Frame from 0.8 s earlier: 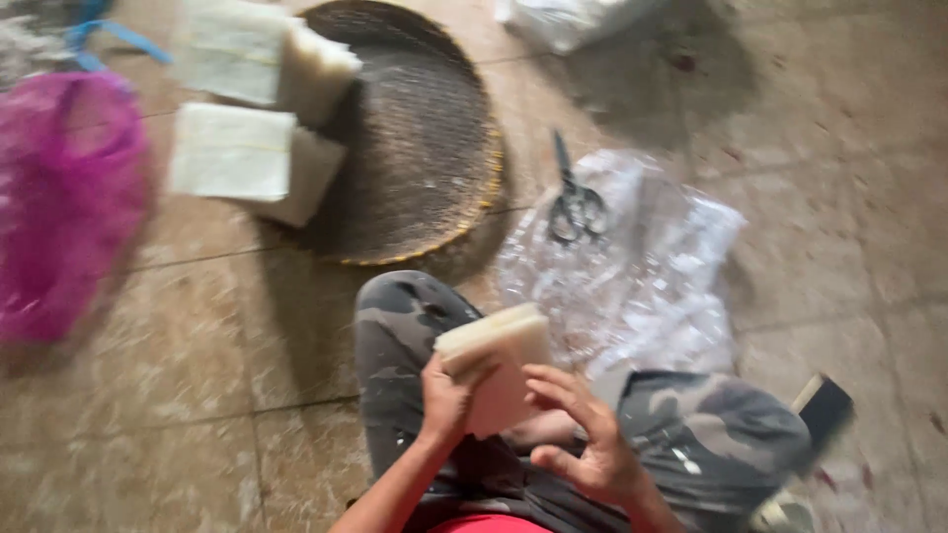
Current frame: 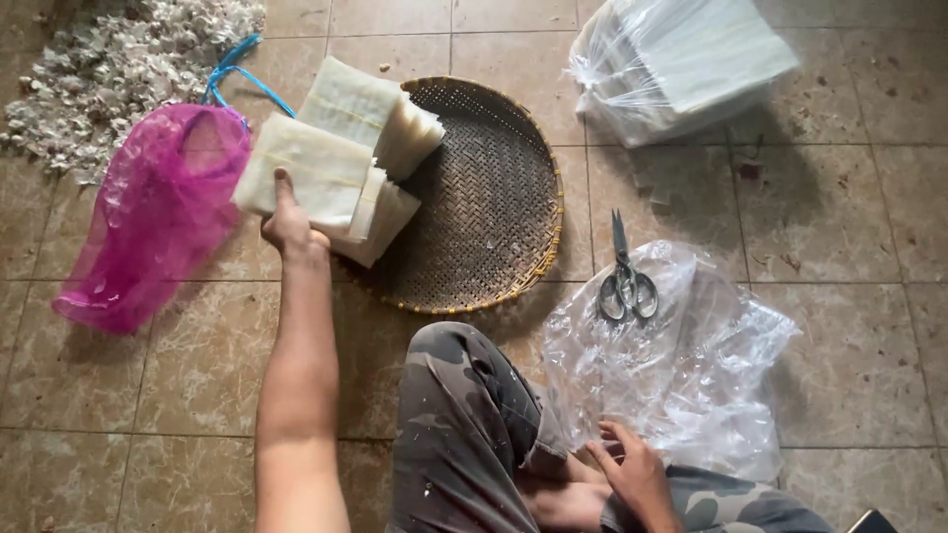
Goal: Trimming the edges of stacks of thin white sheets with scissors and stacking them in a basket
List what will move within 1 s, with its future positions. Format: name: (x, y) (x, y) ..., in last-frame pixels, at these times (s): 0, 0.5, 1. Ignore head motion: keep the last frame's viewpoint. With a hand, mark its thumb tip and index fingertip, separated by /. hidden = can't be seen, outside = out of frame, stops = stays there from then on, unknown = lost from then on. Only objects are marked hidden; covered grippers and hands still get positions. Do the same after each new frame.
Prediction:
banded stack of white sheets: (307, 172) (332, 179) (386, 222)
left hand: (278, 174)/(288, 181) (306, 186)/(303, 188) (545, 442)/(526, 433)

